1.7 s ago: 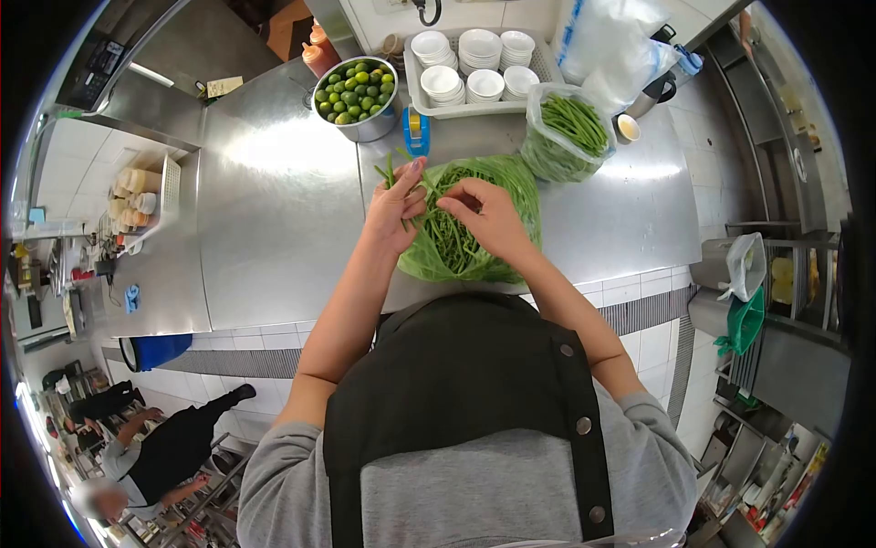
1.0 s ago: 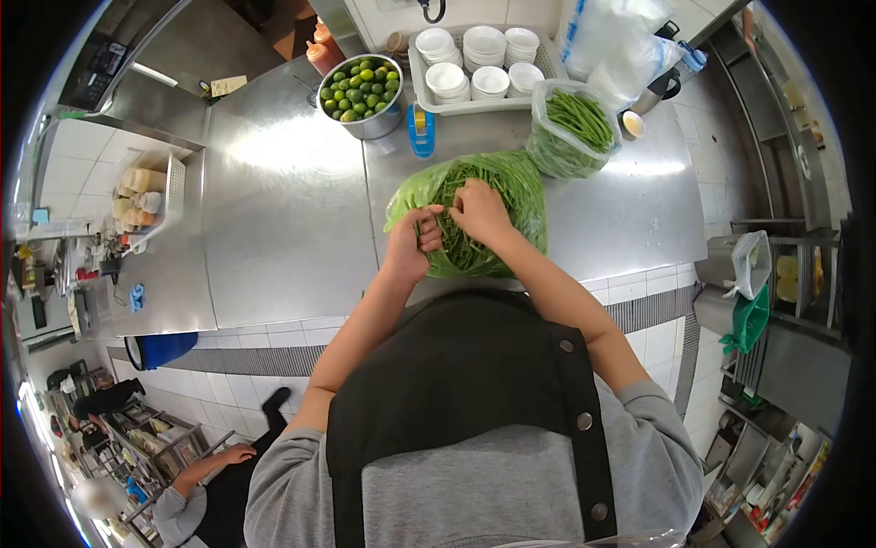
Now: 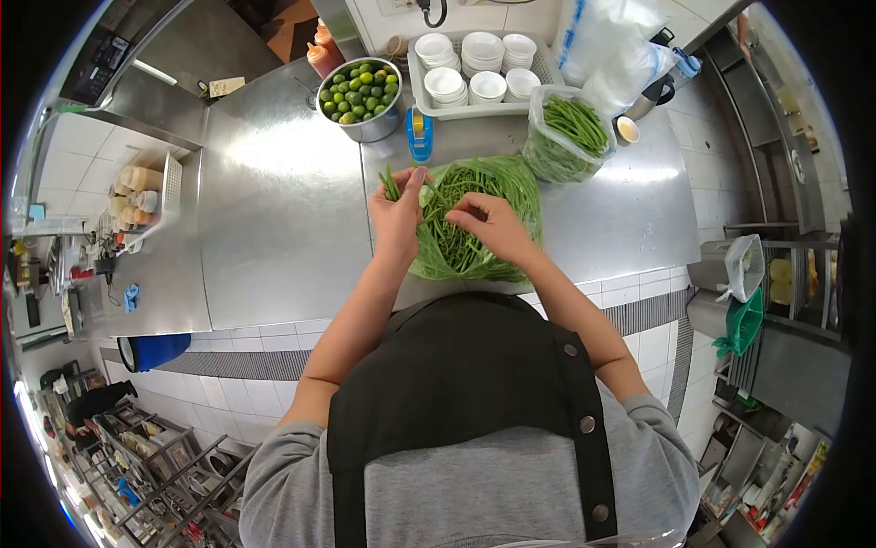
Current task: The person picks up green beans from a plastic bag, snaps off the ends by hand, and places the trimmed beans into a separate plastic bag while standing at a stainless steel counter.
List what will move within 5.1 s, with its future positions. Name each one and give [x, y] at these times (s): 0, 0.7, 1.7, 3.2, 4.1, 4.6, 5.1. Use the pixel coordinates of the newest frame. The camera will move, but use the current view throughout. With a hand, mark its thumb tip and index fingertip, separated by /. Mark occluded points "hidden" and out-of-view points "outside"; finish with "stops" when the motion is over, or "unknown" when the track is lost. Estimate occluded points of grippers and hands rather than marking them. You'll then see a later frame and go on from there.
bunch of green beans: [394, 195] [426, 249] [441, 217] [426, 228] [435, 228] [395, 201] [425, 237]
left hand: [420, 171]/[423, 177] [433, 214]/[437, 228] [468, 216]/[463, 206] [445, 203]/[445, 223] [468, 226]/[466, 229] [421, 177]/[420, 179] [432, 202]/[436, 202]
right hand: [453, 214]/[458, 223] [496, 202]/[499, 202] [476, 196]/[477, 201] [480, 218]/[486, 212] [474, 198]/[482, 201] [459, 208]/[460, 221] [442, 264]/[446, 259]

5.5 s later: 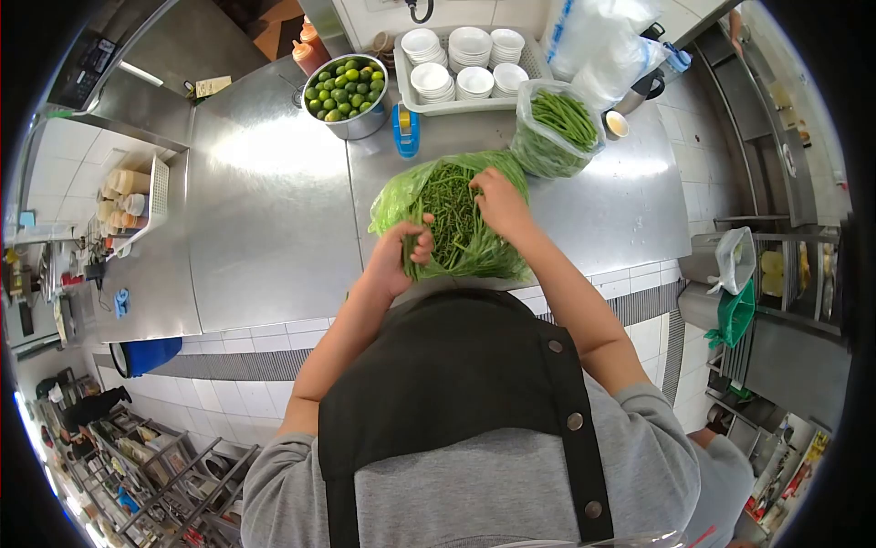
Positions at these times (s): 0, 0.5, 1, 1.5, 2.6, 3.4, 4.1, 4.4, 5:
bunch of green beans: [409, 249] [410, 199] [404, 200] [379, 190] [445, 207] [410, 198] [406, 223] [439, 281] [436, 274]
left hand: [419, 224]/[428, 218] [438, 190]/[430, 173] [441, 195]/[436, 194] [410, 168]/[407, 165] [471, 206]/[465, 194] [443, 182]/[437, 181] [415, 195]/[421, 199] [459, 255]/[463, 257] [462, 250]/[472, 250]
right hand: [474, 196]/[477, 195] [474, 185]/[477, 180] [477, 182]/[480, 177] [441, 212]/[442, 211] [472, 202]/[480, 195] [448, 220]/[451, 220] [461, 211]/[470, 210] [483, 211]/[481, 204] [485, 211]/[479, 202]

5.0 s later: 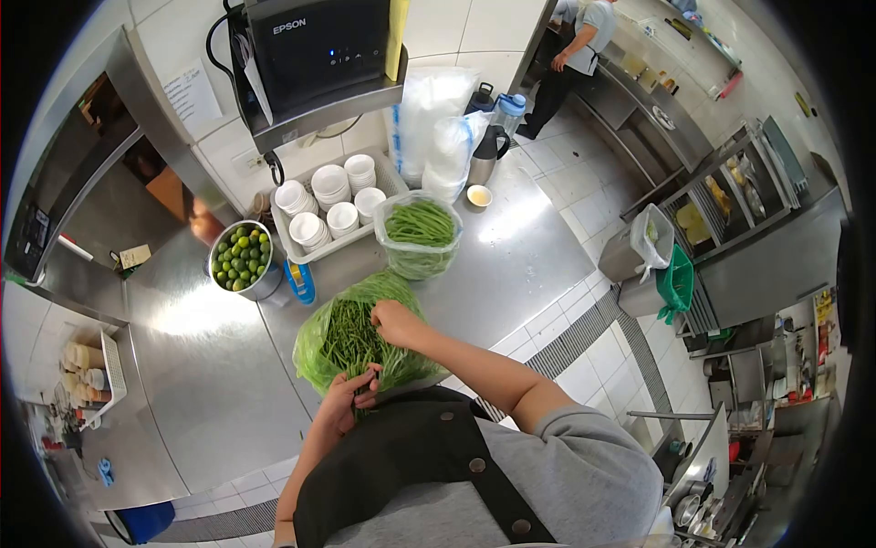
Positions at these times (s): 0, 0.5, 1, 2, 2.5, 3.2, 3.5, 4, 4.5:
bunch of green beans: [356, 397] [321, 353] [333, 344] [333, 354] [333, 355] [314, 345] [307, 346] [325, 374] [358, 397]
left hand: [369, 371]/[378, 369] [339, 336]/[344, 331] [355, 339]/[354, 333] [353, 343]/[355, 339] [355, 344]/[356, 341] [332, 329]/[328, 326] [321, 328]/[320, 327] [323, 350]/[328, 347] [366, 369]/[364, 386]
right hand: [384, 329]/[376, 323] [357, 321]/[358, 316] [358, 325]/[362, 322] [353, 332]/[355, 332] [357, 337]/[362, 334] [351, 347]/[351, 352] [353, 345]/[354, 345] [379, 336]/[376, 329] [380, 324]/[380, 317]

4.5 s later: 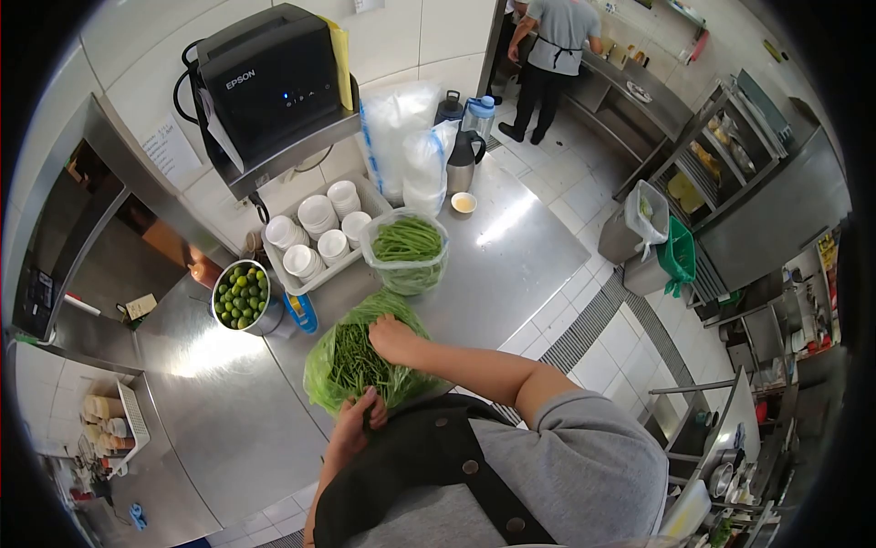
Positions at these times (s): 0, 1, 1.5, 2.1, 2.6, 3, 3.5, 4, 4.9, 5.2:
bunch of green beans: [367, 415] [332, 371] [338, 373] [318, 376] [300, 379] [309, 380] [351, 413] [358, 418] [323, 370] [330, 373]
left hand: [371, 388]/[372, 404] [355, 357]/[352, 349] [358, 362]/[355, 356] [338, 362]/[336, 358] [314, 356]/[311, 359] [317, 360]/[318, 361] [349, 384]/[351, 399] [362, 385]/[367, 404] [344, 356]/[342, 352] [353, 366]/[349, 363]
right hand: [383, 342]/[382, 336] [361, 352]/[360, 346] [366, 358]/[369, 356] [378, 345]/[377, 340] [354, 376]/[363, 377] [350, 406]/[361, 401] [385, 342]/[377, 339] [382, 337]/[384, 329] [350, 360]/[350, 353] [348, 350]/[350, 351]

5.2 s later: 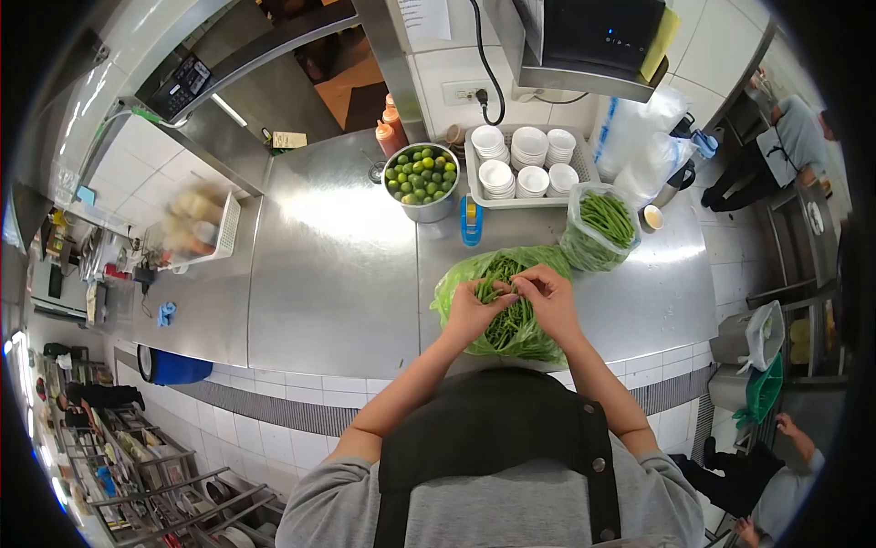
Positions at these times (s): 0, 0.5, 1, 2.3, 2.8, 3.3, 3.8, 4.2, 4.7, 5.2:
bunch of green beans: [485, 293] [489, 300] [446, 273] [486, 298] [451, 278] [451, 278] [439, 272] [449, 273] [461, 288] [482, 295]
left hand: [511, 299]/[507, 295] [518, 306]/[510, 302] [454, 245]/[461, 250] [515, 298]/[509, 290] [474, 259]/[477, 256] [472, 257]/[476, 259] [462, 253]/[458, 261] [481, 259]/[473, 266] [468, 259]/[467, 270] [506, 300]/[503, 295]
right hand: [519, 283]/[519, 284] [523, 285]/[532, 287] [506, 295]/[499, 305] [519, 277]/[521, 276] [520, 293]/[516, 286] [514, 291]/[514, 293] [520, 304]/[527, 313] [506, 286]/[505, 287] [502, 332]/[500, 322] [512, 284]/[514, 284]

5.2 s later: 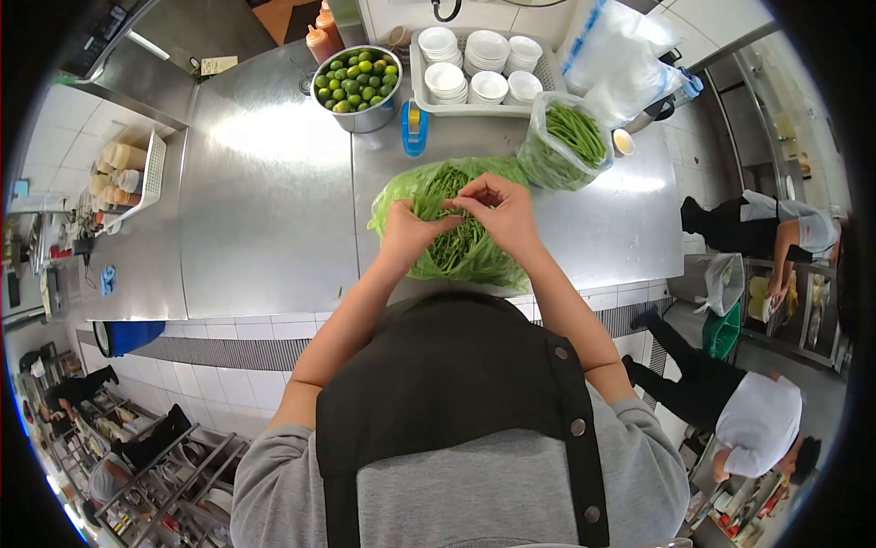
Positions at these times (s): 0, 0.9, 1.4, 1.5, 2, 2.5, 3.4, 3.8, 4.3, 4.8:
bunch of green beans: [426, 212] [395, 195] [408, 200] [405, 200] [384, 201] [425, 211] [414, 207] [395, 196] [379, 195] [408, 232]
left hand: [454, 219]/[451, 212] [430, 186]/[425, 180] [428, 189]/[438, 175] [425, 191]/[436, 174] [398, 184]/[406, 173] [451, 218]/[439, 214] [445, 209]/[438, 208] [429, 186]/[426, 185] [404, 175]/[407, 177] [435, 201]/[439, 202]
right hand: [462, 199]/[465, 199] [449, 211]/[450, 211] [471, 191]/[472, 198] [468, 192]/[475, 197] [435, 211]/[428, 206] [471, 202]/[473, 196] [484, 196]/[478, 194] [440, 226]/[442, 230] [438, 228]/[435, 233] [417, 265]/[421, 270]

